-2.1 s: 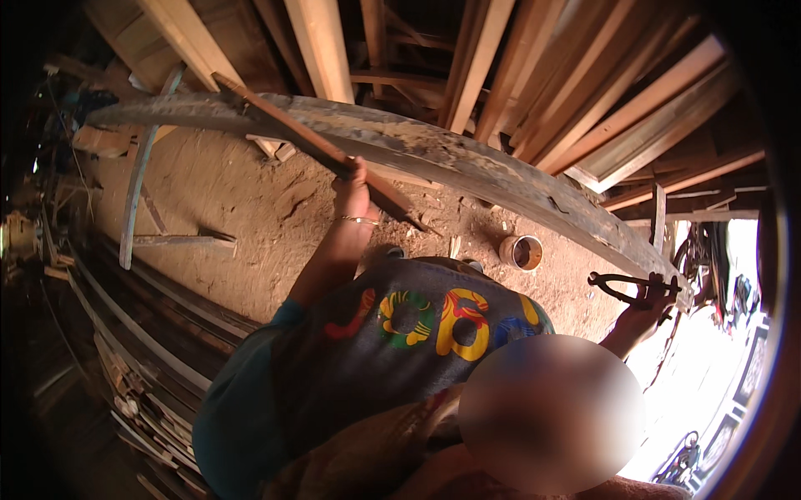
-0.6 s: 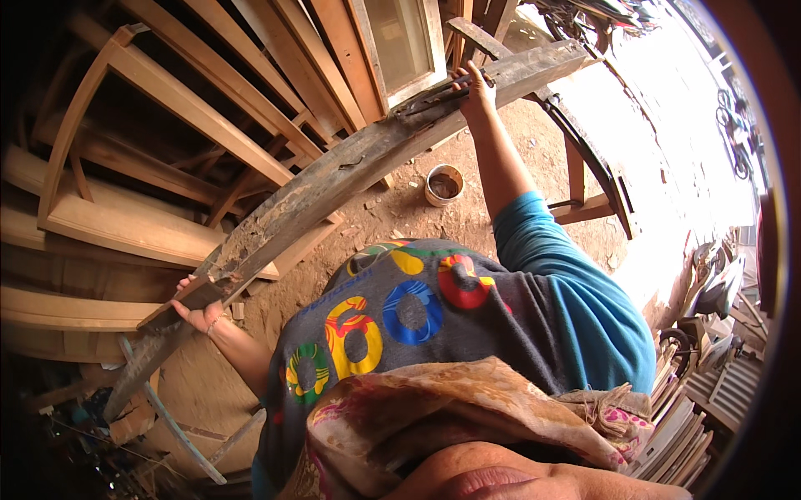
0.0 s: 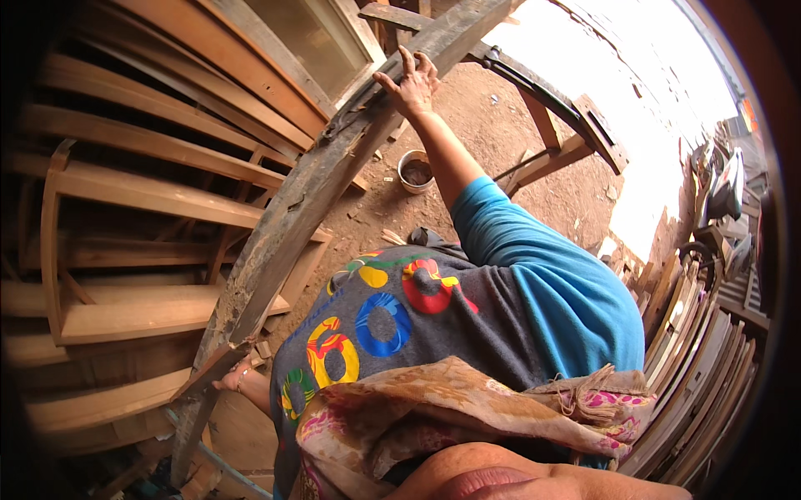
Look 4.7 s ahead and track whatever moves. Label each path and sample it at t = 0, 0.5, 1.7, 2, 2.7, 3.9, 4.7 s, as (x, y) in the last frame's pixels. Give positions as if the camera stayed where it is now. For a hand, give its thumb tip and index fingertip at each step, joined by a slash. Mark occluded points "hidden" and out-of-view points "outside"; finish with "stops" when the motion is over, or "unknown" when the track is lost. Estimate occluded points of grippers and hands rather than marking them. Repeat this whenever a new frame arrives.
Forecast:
thin dark wooden slat: (210, 370) (208, 375) (208, 375) (208, 375) (208, 375) (193, 359) (200, 345)
black steel crowbar: (519, 166) (513, 161) (448, 237) (372, 329) outside (191, 471) (169, 480)
left hand: (212, 375)/(226, 365) (255, 343)/(265, 349) (366, 329)/(362, 333) (394, 330)/(368, 314) (261, 416)/(250, 407) (213, 360)/(185, 343) (198, 416)/(192, 419)
right hand: (376, 78)/(402, 53) (514, 167)/(524, 154) (485, 231)/(494, 225) (416, 292)/(413, 282) (207, 448)/(220, 440) outside (98, 456)/(103, 449)

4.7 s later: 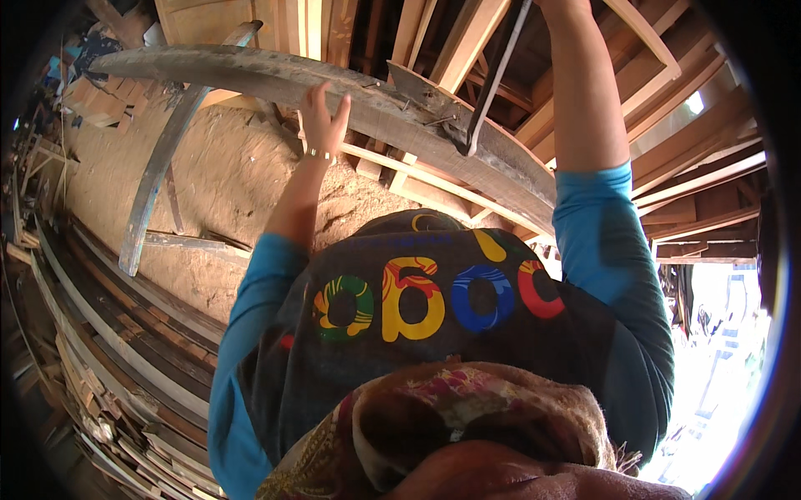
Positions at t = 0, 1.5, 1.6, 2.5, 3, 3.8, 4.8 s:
black steel crowbar: (501, 62) (447, 9) (437, 8) (519, 15) (528, 33) (588, 193) (593, 356)
left hand: (346, 98)/(328, 83) (356, 76)/(335, 70) (358, 76)/(336, 71) (360, 76)/(339, 68) (355, 75)/(334, 68) (349, 76)/(326, 71) (356, 75)/(334, 65)

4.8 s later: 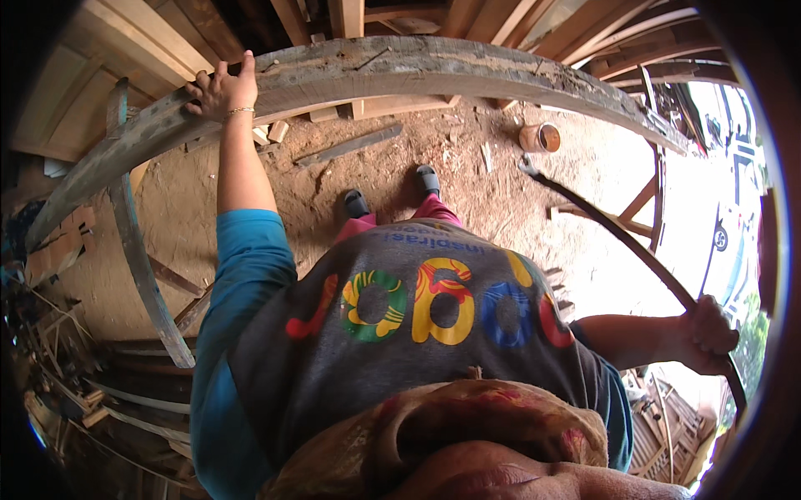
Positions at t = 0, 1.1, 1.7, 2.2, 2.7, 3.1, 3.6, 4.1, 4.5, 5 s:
thin dark wooden slat: (350, 144) (350, 144) (364, 134) (438, 121) (537, 91) (531, 123) stops
black steel crowbar: (638, 250) (487, 222) (498, 223) (490, 230) (484, 241) (501, 245) (545, 221) (540, 200) (543, 180) (554, 198)
left hand: (250, 55)/(222, 60) (389, 184)/(373, 159) (369, 145)/(370, 130) (475, 135)/(473, 125) (556, 121)/(531, 109) (369, 216)/(347, 196) (421, 146)/(409, 130) (320, 275)/(313, 273) (290, 182)/(282, 167) (334, 105)/(334, 88)
right hand: (726, 367)/(711, 351) (494, 217)/(489, 225) (506, 222)/(503, 230) (498, 228)/(491, 232) (487, 239)/(481, 240) (508, 237)/(498, 242) (538, 209)/(533, 223) (524, 187)/(518, 200) (520, 171)/(512, 186) (616, 194)/(588, 211)

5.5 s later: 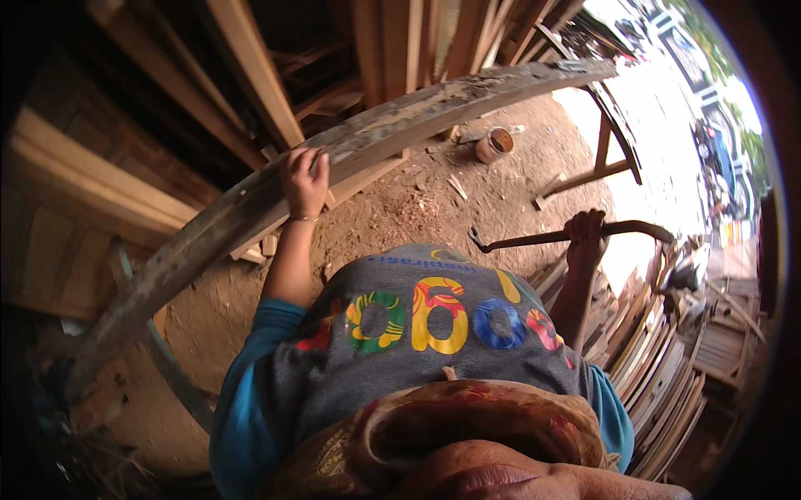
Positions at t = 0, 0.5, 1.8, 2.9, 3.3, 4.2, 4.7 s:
black steel crowbar: (563, 235) (657, 210) (582, 154) (640, 280) (655, 268) (664, 240) (659, 252)
small dark metal tool: hidden hidden hidden (652, 156) (635, 173) stops
left hand: (326, 155)/(318, 151) (318, 157)/(309, 147) (206, 197)/(169, 206) (637, 167)/(637, 152) (629, 172)/(630, 167) (629, 160)/(636, 150) (637, 178)/(654, 172)
right hand: (605, 211)/(589, 230) (738, 257)/(714, 227) (658, 123)/(636, 130) (639, 272)/(625, 277) (653, 257)/(639, 261) (661, 230)/(650, 236) (658, 241)/(645, 245)

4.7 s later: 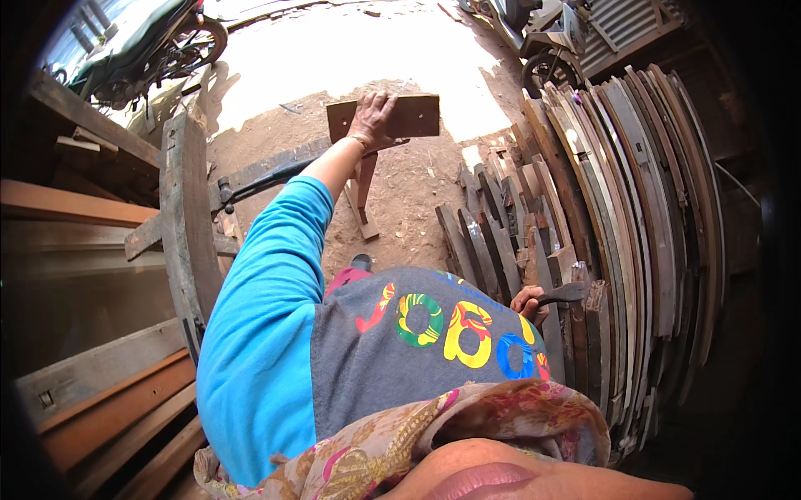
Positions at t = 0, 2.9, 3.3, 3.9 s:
black steel crowbar: (551, 297) hidden outside outside
wooden block with drilled holes: (386, 117) outside outside outside
left hand: (392, 140)/(394, 93) outside outside outside

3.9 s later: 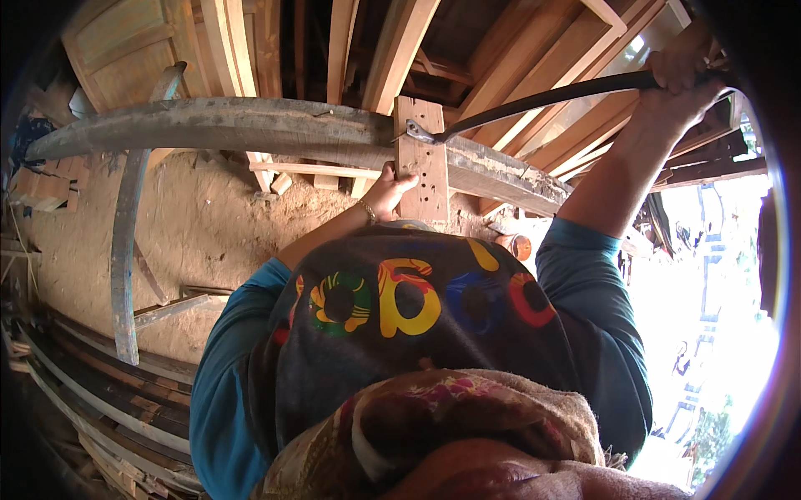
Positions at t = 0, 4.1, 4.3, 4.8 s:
black steel crowbar: (563, 94) (416, 29) (535, 90) (541, 146)
wooden block with drilled holes: (422, 160) (366, 149) (370, 152) (375, 143)
long rusty nail: (403, 134) (327, 112) (361, 107) (366, 116)
left hand: (416, 177)/(405, 172) (339, 167)/(341, 171) (340, 166)/(340, 170) (352, 150)/(350, 165)

